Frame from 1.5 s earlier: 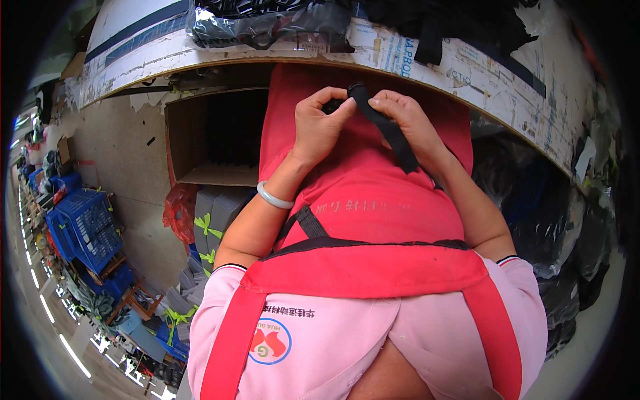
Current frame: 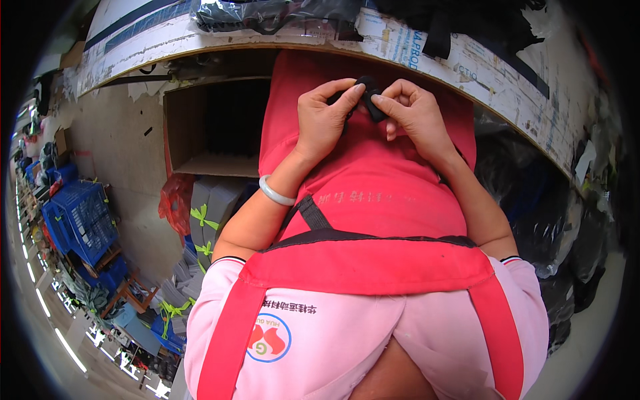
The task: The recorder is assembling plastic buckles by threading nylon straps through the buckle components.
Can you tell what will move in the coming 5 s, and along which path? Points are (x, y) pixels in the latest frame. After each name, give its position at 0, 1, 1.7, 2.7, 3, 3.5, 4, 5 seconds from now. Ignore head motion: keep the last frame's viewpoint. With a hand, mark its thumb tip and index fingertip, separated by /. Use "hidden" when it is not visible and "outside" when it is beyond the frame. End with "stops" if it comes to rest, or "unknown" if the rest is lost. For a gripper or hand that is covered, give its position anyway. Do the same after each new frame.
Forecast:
black nylon strap: (373, 106) (368, 113) (301, 80) hidden hidden hidden hidden hidden
black plastic buckle: (365, 86) (367, 99) (294, 95) hidden hidden hidden hidden hidden
black nylon strap: (438, 38) (438, 38) (438, 38) (438, 38) (438, 38) (429, 46) (431, 129) (391, 134)
black plastic buckle: hidden hidden (340, 116) (365, 86) (354, 91) (373, 107) (371, 92) (365, 94)
handful of black plastic buckles: hidden hidden (332, 133) (341, 130) (339, 121) (347, 131) (343, 115) (345, 122)
left hand: (360, 90)/(361, 85) (363, 115)/(368, 108) (340, 102)/(348, 95) (359, 103)/(366, 92) (347, 93)/(356, 95) (362, 107)/(365, 114) (366, 96)/(366, 99) (355, 90)/(365, 90)
right hand: (379, 97)/(383, 102) (378, 97)/(374, 95) (338, 62)/(333, 43) (373, 91)/(369, 94) (408, 76)/(405, 70) (442, 36)/(441, 21) (411, 81)/(408, 83) (377, 92)/(372, 93)

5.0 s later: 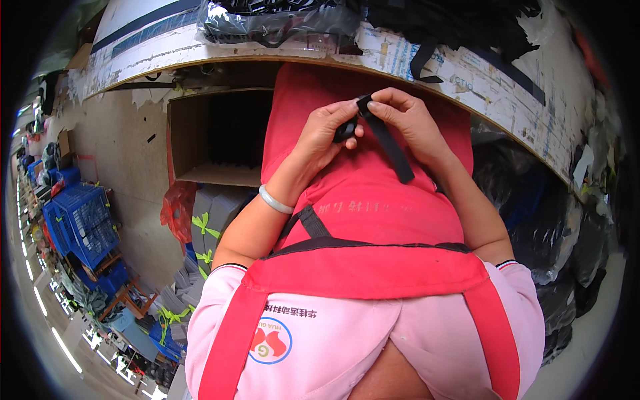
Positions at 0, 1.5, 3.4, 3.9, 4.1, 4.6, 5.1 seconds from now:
black nylon strap: (388, 143) (372, 128) hidden hidden hidden hidden hidden
black nylon strap: (420, 61) (420, 61) (391, 101) (377, 131) (379, 129) (392, 128) (363, 132)
handful of black plastic buckles: (344, 132) (336, 131) (333, 121) hidden hidden hidden hidden
left hand: (353, 101)/(363, 101) (364, 130)/(369, 119) (354, 112)/(357, 107) (356, 119)/(358, 110) (355, 115)/(355, 104) (356, 118)/(358, 108) (356, 116)/(355, 110)
right hand: (375, 103)/(370, 103) (377, 102)/(375, 102) (394, 89)/(394, 90) (372, 113)/(375, 118) (374, 109)/(374, 115) (383, 101)/(376, 104) (372, 109)/(366, 116)

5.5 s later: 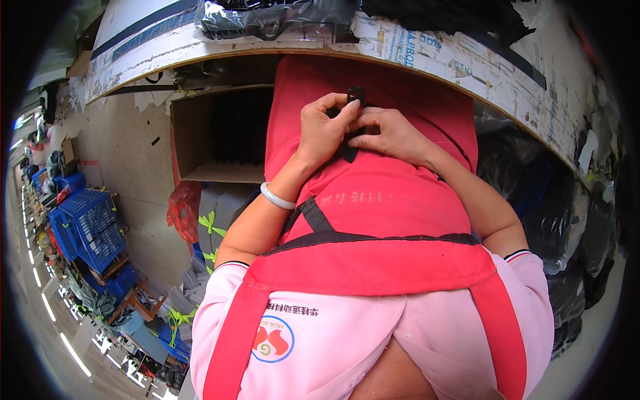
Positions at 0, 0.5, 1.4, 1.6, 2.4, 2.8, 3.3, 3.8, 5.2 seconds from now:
black nylon strap: (350, 148) (354, 144) (375, 116) (379, 114) (363, 79) (368, 80) (364, 94) (363, 100) hidden
black plastic buckle: (355, 96) (346, 86) (351, 87) (355, 84) (354, 81) (355, 74) (360, 82) (365, 90) hidden
handful of black plastic buckles: hidden hidden hidden hidden (317, 95) (343, 102) hidden hidden hidden
left hand: (356, 103)/(356, 105) (347, 93)/(350, 94) (350, 97)/(353, 92) (352, 98)/(352, 89) (346, 85)/(347, 75) (350, 76)/(355, 74) (354, 86)/(356, 78) (355, 94)/(360, 87) (348, 105)/(351, 93)
right hand: (355, 145)/(347, 132) (362, 155)/(347, 153) (366, 95)/(363, 101) (368, 88)/(366, 97) (372, 77)/(364, 77) (380, 79)/(377, 79) (369, 89)/(374, 93) (373, 82)/(366, 87) (357, 105)/(353, 102)

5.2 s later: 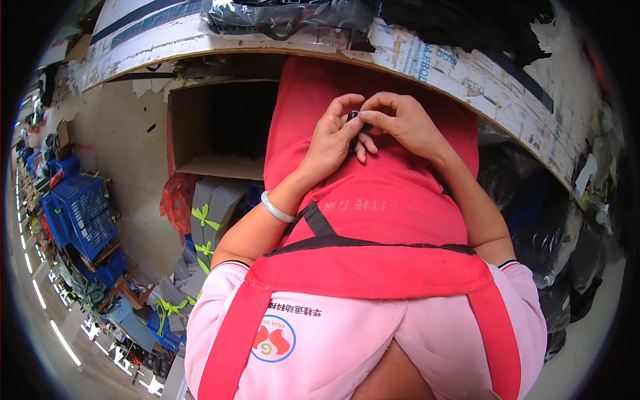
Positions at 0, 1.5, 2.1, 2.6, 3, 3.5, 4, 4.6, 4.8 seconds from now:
black plastic buckle: (354, 117) (375, 122) (371, 102) (379, 78) (388, 98) (298, 51) (355, 78) (369, 85) (370, 88)
black nylon strap: hidden hidden (528, 54) (418, 106) (399, 104) (330, 65) (402, 108) (391, 111) (392, 116)
handful of black plastic buckles: hidden (352, 142) (348, 132) (354, 115) (326, 105) (291, 96) hidden hidden hidden
left hand: (358, 114)/(361, 101) (372, 122)/(376, 120) (363, 103)/(367, 110) (368, 78)/(379, 84) (382, 106)/(393, 104) (301, 59)/(312, 60) (353, 87)/(359, 84) (363, 96)/(362, 86) (362, 102)/(365, 90)
right hand: (367, 115)/(363, 111) (443, 42)/(446, 28) (539, 52)/(536, 33) (415, 90)/(406, 64) (403, 86)/(403, 64) (403, 117)/(395, 128) (395, 93)/(389, 96) (390, 87)/(380, 91) (387, 81)/(378, 83)

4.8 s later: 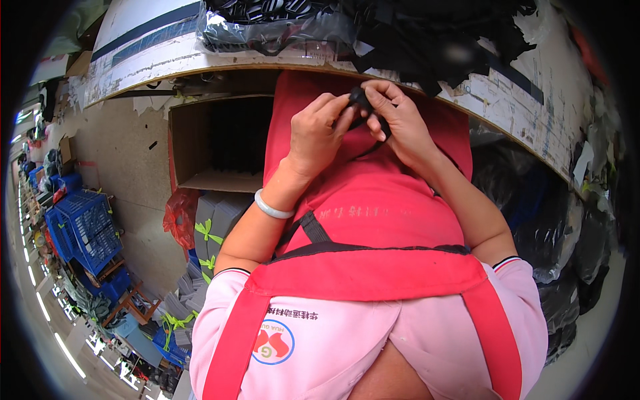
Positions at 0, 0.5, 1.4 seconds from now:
left hand: (350, 110)/(352, 98) (347, 98)/(354, 99) (350, 107)/(347, 97)
right hand: (372, 88)/(364, 91) (377, 102)/(372, 93) (364, 113)/(365, 94)

